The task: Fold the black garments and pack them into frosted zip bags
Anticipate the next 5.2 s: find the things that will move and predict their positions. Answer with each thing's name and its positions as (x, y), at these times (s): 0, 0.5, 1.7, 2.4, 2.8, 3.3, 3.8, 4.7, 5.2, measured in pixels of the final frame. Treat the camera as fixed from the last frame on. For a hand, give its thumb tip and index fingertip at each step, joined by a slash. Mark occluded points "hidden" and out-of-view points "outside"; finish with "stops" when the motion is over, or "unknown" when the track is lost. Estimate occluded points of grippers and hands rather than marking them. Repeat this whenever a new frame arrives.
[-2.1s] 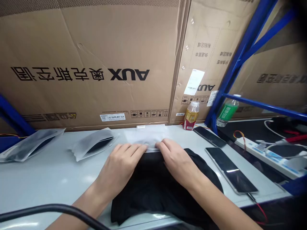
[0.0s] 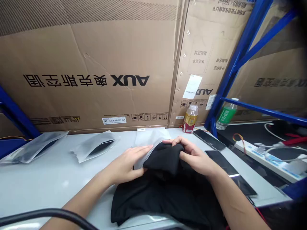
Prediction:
black garment: (164, 158) (192, 163) (164, 177) (169, 174) (168, 175) (168, 177) (166, 176) (167, 169) (163, 181)
frosted zip bag: (150, 146) (157, 133) (159, 134) stops
left hand: (145, 168)/(154, 148) (146, 135)/(152, 131) (136, 194)/(152, 188) (147, 184)/(155, 173) (139, 193)/(149, 179) (156, 165)/(162, 157) (151, 146)/(154, 145) (128, 168)/(133, 171) unknown
right hand: (176, 150)/(174, 150) (196, 141)/(189, 140) (198, 193)/(185, 180) (213, 161)/(212, 151) (205, 181)/(202, 178) (203, 172)/(206, 167) (200, 170)/(198, 160) (206, 185)/(202, 185) (200, 203)/(191, 194)

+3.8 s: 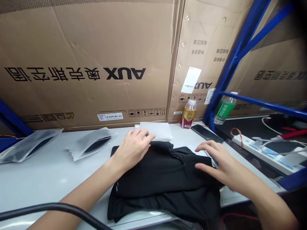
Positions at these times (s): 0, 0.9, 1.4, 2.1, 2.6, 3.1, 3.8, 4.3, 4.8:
black garment: (163, 172) (164, 166) (160, 178) (166, 164) (166, 165) (164, 181) (158, 167) (162, 174) (163, 184)
left hand: (148, 143)/(151, 141) (123, 166)/(129, 169) unknown
right hand: (198, 166)/(196, 155) (204, 180)/(199, 181) (197, 199)/(189, 190) (191, 162)/(190, 154) (194, 165)/(191, 148) (213, 190)/(206, 181) (203, 195)/(198, 199) (196, 179)/(191, 171) (191, 152)/(190, 151)

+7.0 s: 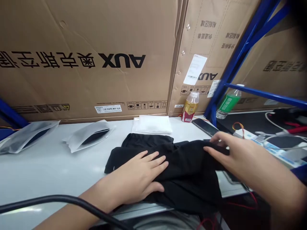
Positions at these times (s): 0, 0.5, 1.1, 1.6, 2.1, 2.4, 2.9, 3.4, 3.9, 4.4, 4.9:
black garment: (170, 163) (152, 161) (158, 155) (151, 156) (156, 154) (157, 152) (159, 154) (161, 155) (146, 164) (204, 115) (156, 160)
frosted zip bag: (154, 125) (154, 125) (154, 125) (154, 125) (158, 124) (160, 121) (157, 156) (132, 130) (126, 133) (138, 136) (144, 146)
left hand: (168, 188)/(171, 165) (134, 184)/(148, 167) (137, 142)/(139, 145) (149, 164)/(156, 144) (148, 128)/(149, 127) (151, 121)/(150, 125) (175, 145)/(170, 152) (145, 104)/(132, 114) (146, 110)/(133, 117) (153, 117)/(144, 126) (152, 143)/(146, 151)
right hand: (201, 148)/(206, 147) (169, 174)/(158, 164) (179, 143)/(182, 145) (158, 171)/(149, 154) (162, 172)/(152, 154) (169, 157)/(161, 142) (187, 147)/(179, 149) (186, 150)/(171, 141) (156, 177)/(131, 158) (196, 127)/(194, 117) (173, 178)/(150, 159)

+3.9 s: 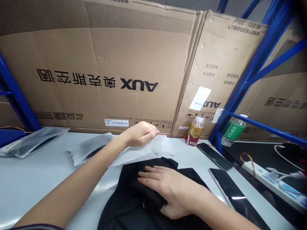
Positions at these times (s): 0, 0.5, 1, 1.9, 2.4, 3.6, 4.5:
black garment: (153, 190) (214, 145) (163, 186) (155, 185) (153, 178) (168, 175) (176, 185)
frosted zip bag: (137, 152) (146, 156) (152, 168) (153, 166) (152, 163) (168, 169) (175, 179)
left hand: (158, 132)/(146, 138) (164, 139)/(154, 147) (160, 167)/(153, 175) (156, 165)/(161, 156) (145, 193)/(160, 163) (153, 181)/(170, 171) (166, 201)/(176, 198)
right hand: (161, 208)/(137, 180) (207, 156)/(204, 145) (181, 213)/(156, 185) (161, 196)/(148, 174) (165, 180)/(152, 166) (191, 189)/(178, 178) (185, 192)/(180, 186)

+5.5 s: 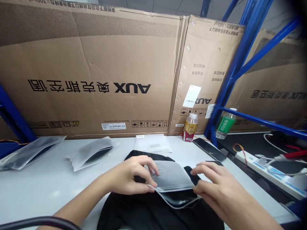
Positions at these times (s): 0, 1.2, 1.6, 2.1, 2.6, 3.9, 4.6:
black garment: (174, 185) (170, 182) (172, 173) (106, 149) (96, 155) stops
black garment: (151, 214) (151, 214) (151, 214) (151, 214) (164, 198) (164, 199) (171, 188)
frosted zip bag: (173, 180) (170, 180) (172, 171) (93, 148) (91, 152) stops
left hand: (154, 193)/(157, 192) (170, 184)/(175, 166) (169, 194)/(182, 166) (105, 147)/(108, 143) (150, 176)/(155, 166) outside/(136, 213) (145, 176)/(158, 172)
right hand: (198, 188)/(196, 196) (184, 188)/(193, 196) (189, 169)/(190, 181) (183, 180)/(179, 181) (194, 168)/(193, 168) unknown

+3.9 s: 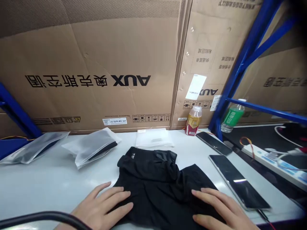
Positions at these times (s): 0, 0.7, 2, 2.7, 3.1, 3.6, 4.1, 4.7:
black garment: (163, 195) (171, 184) (184, 180) (173, 182) (156, 174) (157, 180) (159, 182) (164, 182)
left hand: outside/(135, 207) (144, 171)/(158, 167) (162, 187)/(173, 168) (162, 178)/(153, 181) (153, 158)/(149, 169) (158, 169)/(165, 163) (152, 145)/(149, 142) (150, 143)/(147, 141)

